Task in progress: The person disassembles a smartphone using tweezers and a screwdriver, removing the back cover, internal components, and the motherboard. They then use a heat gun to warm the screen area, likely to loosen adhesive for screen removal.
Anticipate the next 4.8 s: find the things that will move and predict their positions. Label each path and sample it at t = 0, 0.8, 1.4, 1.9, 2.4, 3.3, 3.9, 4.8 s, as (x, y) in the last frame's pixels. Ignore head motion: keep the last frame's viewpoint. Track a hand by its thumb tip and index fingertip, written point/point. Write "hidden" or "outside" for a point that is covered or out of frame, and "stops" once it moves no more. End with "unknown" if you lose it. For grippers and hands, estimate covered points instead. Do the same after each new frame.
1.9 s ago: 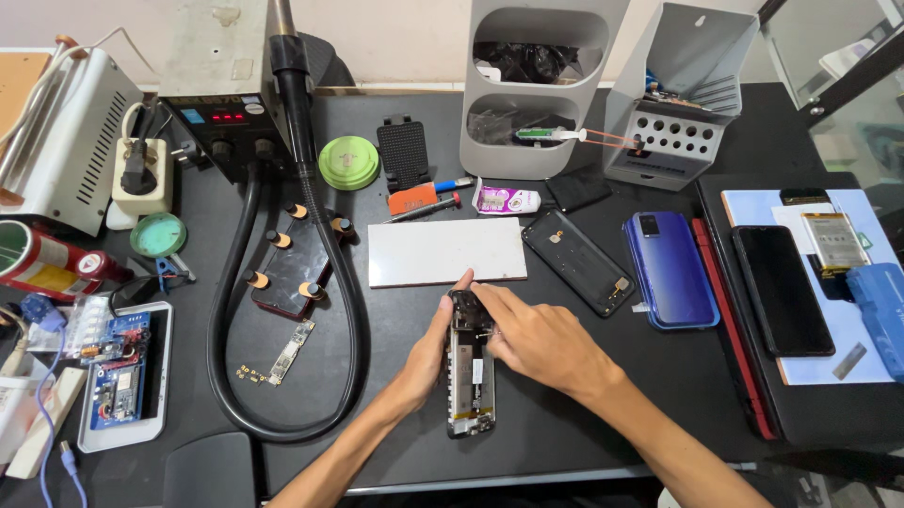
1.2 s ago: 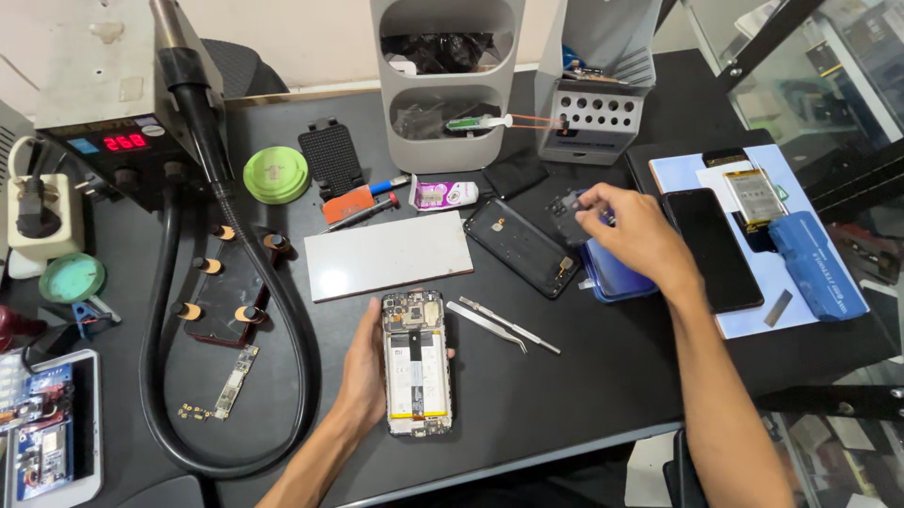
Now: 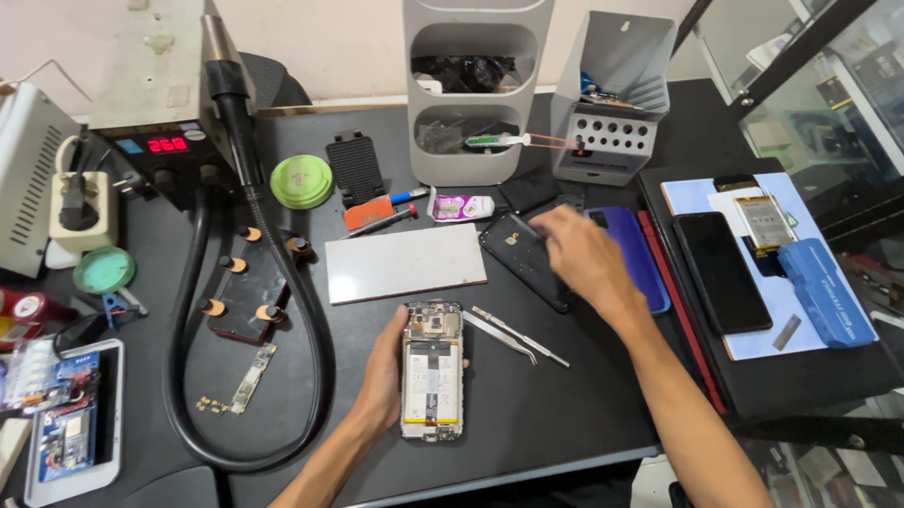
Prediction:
opened smartphone chassis with battery: (432, 370) (449, 365) (448, 362) (447, 350) (411, 315) (430, 295) (442, 301) (427, 314)
smartphone motherboard: (434, 320) (453, 316) (451, 314) (442, 303) (392, 269) (420, 244) (445, 252) (420, 264)
black precision screwdriver: (534, 233) (542, 231) (545, 235) (544, 272) (507, 290) (511, 301) stops
left hand: (401, 310)/(446, 311) (422, 303)/(464, 318) (417, 302)/(458, 307) (408, 289)/(454, 284) (346, 260)/(392, 231) (379, 229)/(425, 211) (416, 236)/(452, 221) (372, 246)/(453, 266)
right hand: (551, 237)/(537, 221) (559, 259)/(537, 244) (572, 272)/(545, 250) (553, 291)/(531, 250) (504, 291)/(495, 248) (464, 371)/(467, 343) (458, 374)/(469, 354) (479, 288)/(476, 279)

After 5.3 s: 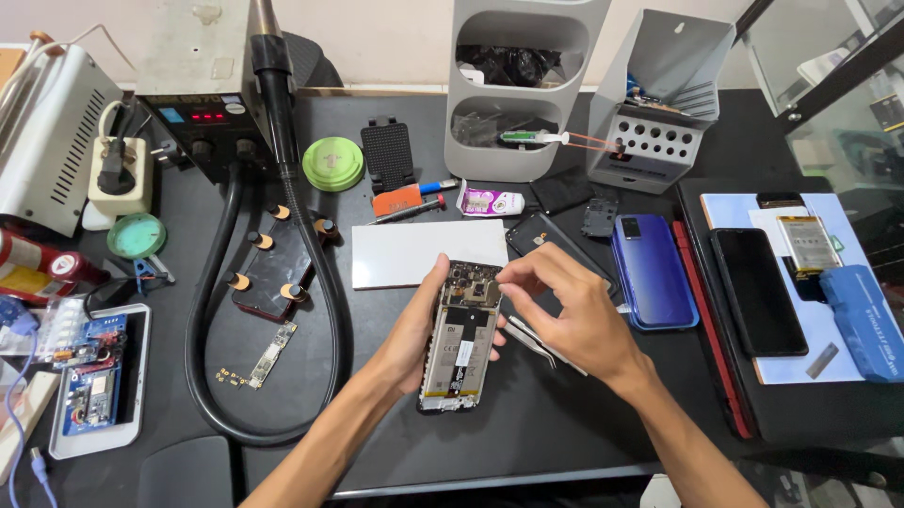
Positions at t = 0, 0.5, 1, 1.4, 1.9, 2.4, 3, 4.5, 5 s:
opened smartphone chassis with battery: (460, 339) (463, 343) (462, 345) (462, 350) (464, 348) (461, 345) (396, 332) (429, 370) (429, 370)
smartphone motherboard: (472, 288) (479, 295) (476, 295) (482, 303) (481, 299) (477, 319) (548, 250) (493, 278) (501, 285)
left hand: (436, 259)/(499, 297) (446, 268)/(500, 303) (446, 269)/(495, 302) (460, 278)/(500, 318) (455, 271)/(500, 313) (434, 263)/(497, 302) (377, 275)/(378, 265) (504, 291)/(512, 285) (505, 293)/(512, 294)
right hand: (507, 291)/(509, 279) (511, 287)/(511, 274) (500, 293)/(494, 279) (495, 298)/(502, 290) (501, 296)/(510, 291) (492, 314)/(498, 301) (578, 246)/(593, 225) (509, 278)/(516, 266) (547, 264)/(553, 260)

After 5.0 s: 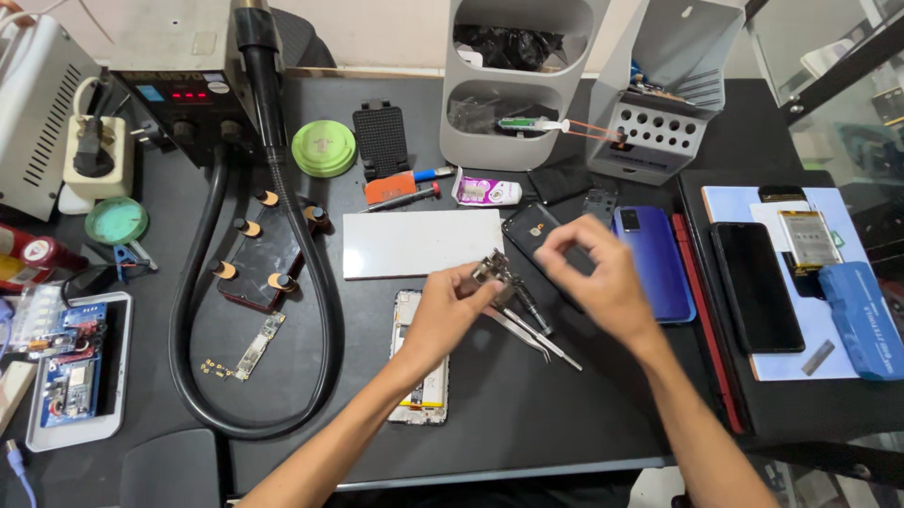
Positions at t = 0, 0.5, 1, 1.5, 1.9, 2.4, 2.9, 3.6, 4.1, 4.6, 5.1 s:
smartphone motherboard: (496, 277) (482, 275) (492, 283) (493, 287) (496, 296) (490, 289) (490, 273) (496, 287) stops
left hand: (500, 285)/(507, 285) (460, 286)/(478, 251) (465, 290)/(492, 257) (465, 296)/(497, 268) (478, 312)/(489, 301) (463, 301)/(478, 291) (493, 293)/(481, 283) (492, 293)/(497, 293) (492, 294)/(495, 293) (488, 287)/(492, 290) (485, 283)/(490, 288)
right hand: (543, 257)/(549, 252) (575, 233)/(576, 230) (522, 293)/(519, 282) (518, 289)/(516, 279) (512, 303)/(519, 299) (553, 251)/(559, 245) (562, 246)/(557, 237) (525, 289)/(526, 271) (526, 292)/(530, 280) (521, 292)/(527, 276) (518, 286)/(521, 274)

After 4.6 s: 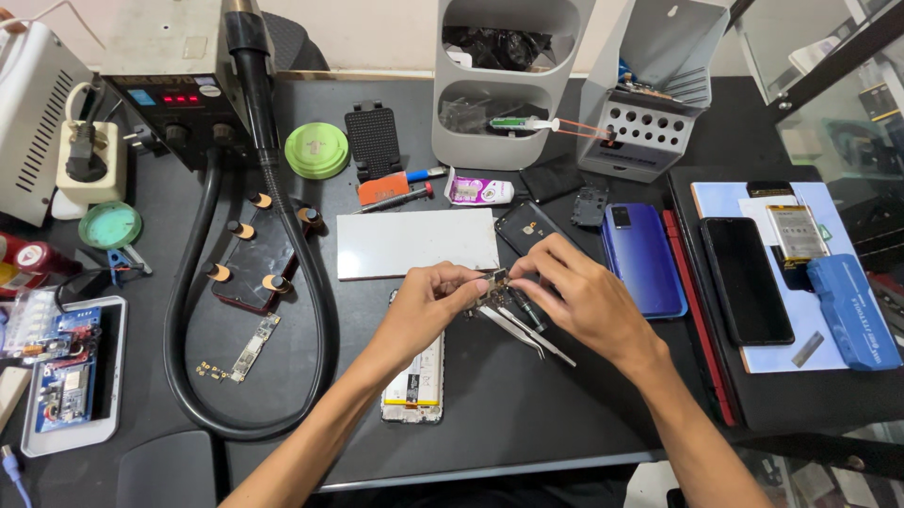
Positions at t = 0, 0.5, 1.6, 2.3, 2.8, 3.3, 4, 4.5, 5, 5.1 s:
opened smartphone chassis with battery: (415, 361) (415, 361) (415, 361) (415, 361) (415, 361) (415, 361) (418, 346) (426, 314) (425, 245) (425, 255)
smartphone motherboard: (493, 288) (491, 286) (482, 282) (472, 261) (546, 226) (537, 226) stops
left hand: (483, 286)/(487, 289) (480, 282)/(485, 287) (473, 279)/(475, 272) (456, 272)/(457, 261) (468, 283)/(474, 271) (441, 302)/(419, 269) (451, 358)/(381, 305) (430, 310)/(423, 271) (380, 191)/(449, 218) (384, 200)/(446, 226)
right hand: (516, 290)/(522, 274) (512, 285)/(515, 272) (510, 295)/(516, 284) (535, 254)/(527, 240) (560, 234)/(557, 213) (576, 213)/(567, 180) (514, 287)/(503, 261) (494, 306)/(483, 286) (468, 281)/(461, 255) (446, 305)/(443, 283)

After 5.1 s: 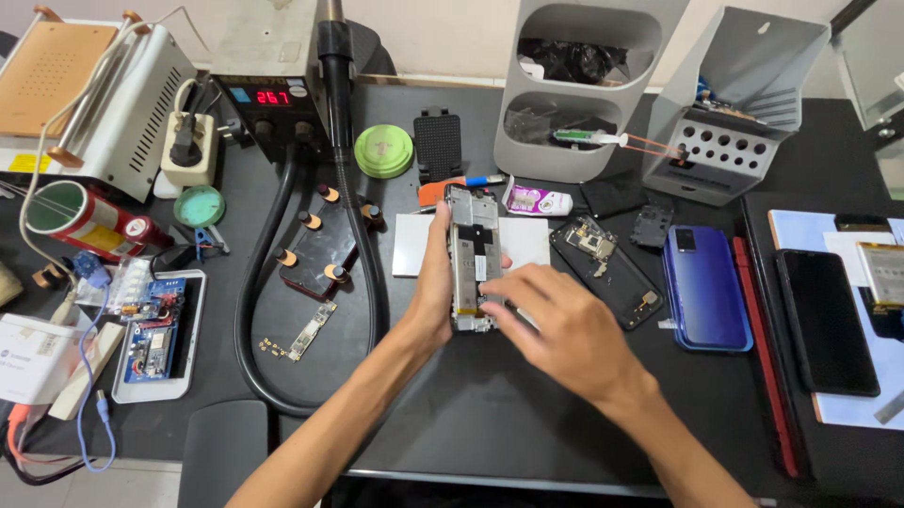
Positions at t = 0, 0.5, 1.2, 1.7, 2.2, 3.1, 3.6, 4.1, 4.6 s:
opened smartphone chassis with battery: (475, 260) (467, 271) (465, 273) (461, 276) (460, 275) (462, 282) (461, 284) (474, 303) (469, 302)
left hand: (438, 203)/(496, 233) (439, 220)/(488, 251) (440, 227)/(488, 255) (438, 231)/(485, 260) (433, 230)/(480, 256) (437, 240)/(484, 270) (436, 242)/(479, 271) (452, 255)/(494, 287) (448, 255)/(485, 283)
right hand: (489, 312)/(489, 290) (475, 334)/(487, 320) (474, 339)/(478, 326) (472, 343)/(481, 331) (473, 336)/(485, 329) (472, 351)/(478, 339) (474, 346)/(481, 339) (545, 280)/(560, 287) (477, 347)/(491, 331)

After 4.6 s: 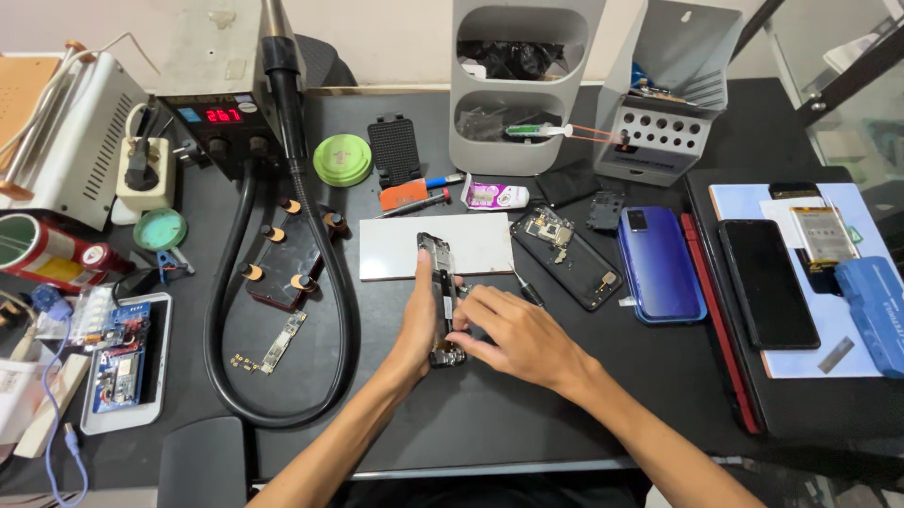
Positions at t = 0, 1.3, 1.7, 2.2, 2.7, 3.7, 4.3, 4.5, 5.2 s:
opened smartphone chassis with battery: (442, 299) (445, 300) (440, 298) (435, 287) (437, 286) (429, 281) stops
left hand: (420, 256)/(460, 281) (425, 257)/(464, 284) (418, 260)/(463, 276) (404, 265)/(451, 252) (413, 269)/(458, 255) (420, 269)/(439, 257) (418, 267)/(436, 256) (419, 267)/(438, 255) (394, 247)/(444, 245)
right hand: (454, 342)/(466, 325) (455, 352)/(469, 326) (451, 356)/(464, 326) (447, 349)/(467, 331) (446, 347)/(463, 329) (446, 347)/(465, 328) (447, 345)/(466, 332) (449, 348)/(464, 333) (471, 317)/(486, 301)

